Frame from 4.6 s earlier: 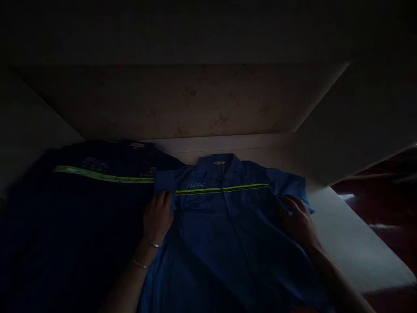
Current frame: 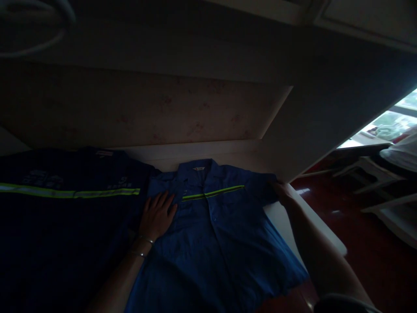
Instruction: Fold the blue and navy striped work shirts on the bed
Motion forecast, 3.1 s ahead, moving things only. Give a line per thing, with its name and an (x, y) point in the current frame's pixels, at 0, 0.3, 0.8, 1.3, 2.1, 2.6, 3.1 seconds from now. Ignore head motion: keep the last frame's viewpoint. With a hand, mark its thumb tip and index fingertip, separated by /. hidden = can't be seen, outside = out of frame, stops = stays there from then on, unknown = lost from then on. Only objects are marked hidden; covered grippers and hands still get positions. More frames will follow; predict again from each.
light blue work shirt: hidden (213, 234) (210, 235) (205, 230) stops
left hand: (175, 207)/(174, 196) (176, 207)/(174, 196) (176, 207)/(174, 196) (175, 206)/(174, 196) (181, 193)/(180, 184) (183, 198)/(181, 186) (156, 180)/(155, 174)

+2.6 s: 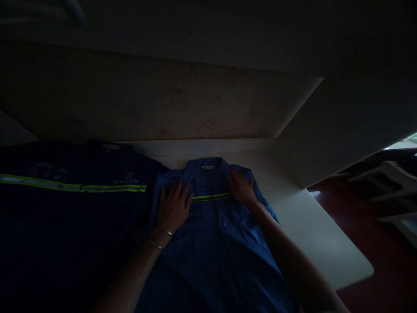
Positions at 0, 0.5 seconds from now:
left hand: (191, 199)/(189, 186) (163, 179)/(162, 171)
right hand: (230, 181)/(228, 172) (247, 169)/(247, 167)

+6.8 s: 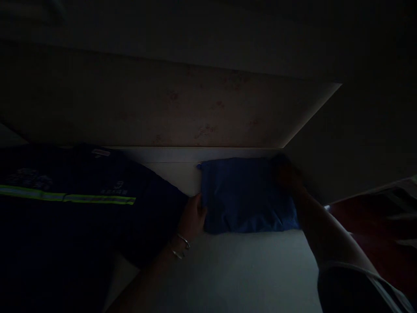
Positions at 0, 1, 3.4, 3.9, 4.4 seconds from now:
light blue work shirt: (248, 195) (280, 194) stops
navy shirt with chest logos and thin stripe: (65, 235) outside (170, 295) (168, 303) (165, 312)
left hand: (205, 207)/(203, 194) outside (76, 294)/(77, 265) unknown
right hand: (276, 168)/(275, 164) (225, 206)/(225, 192) unknown

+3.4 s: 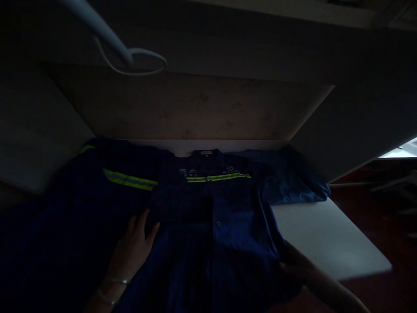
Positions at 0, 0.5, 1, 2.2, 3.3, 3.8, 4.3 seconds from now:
navy shirt with chest logos and thin stripe: (215, 233) (217, 233) (219, 232) (208, 223) (218, 220) (214, 216) (219, 213)

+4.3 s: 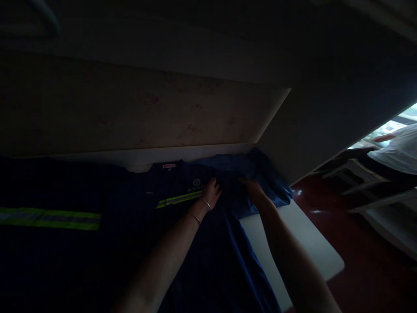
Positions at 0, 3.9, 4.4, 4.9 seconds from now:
navy shirt with chest logos and thin stripe: (179, 242) (164, 203) (162, 200) (238, 181)

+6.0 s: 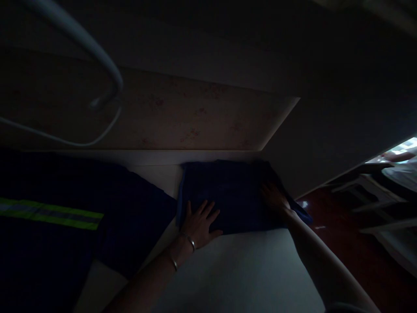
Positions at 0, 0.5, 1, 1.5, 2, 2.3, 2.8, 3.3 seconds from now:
navy shirt with wide stripe: (42, 252) (42, 252) (42, 252) (42, 252) outside outside outside (53, 294)
left hand: (223, 233)/(221, 211) (220, 234)/(217, 212) (200, 254)/(201, 227) outside outside outside outside (8, 247)/(6, 227)
right hand: (262, 190)/(262, 183) (257, 186)/(256, 178) unknown

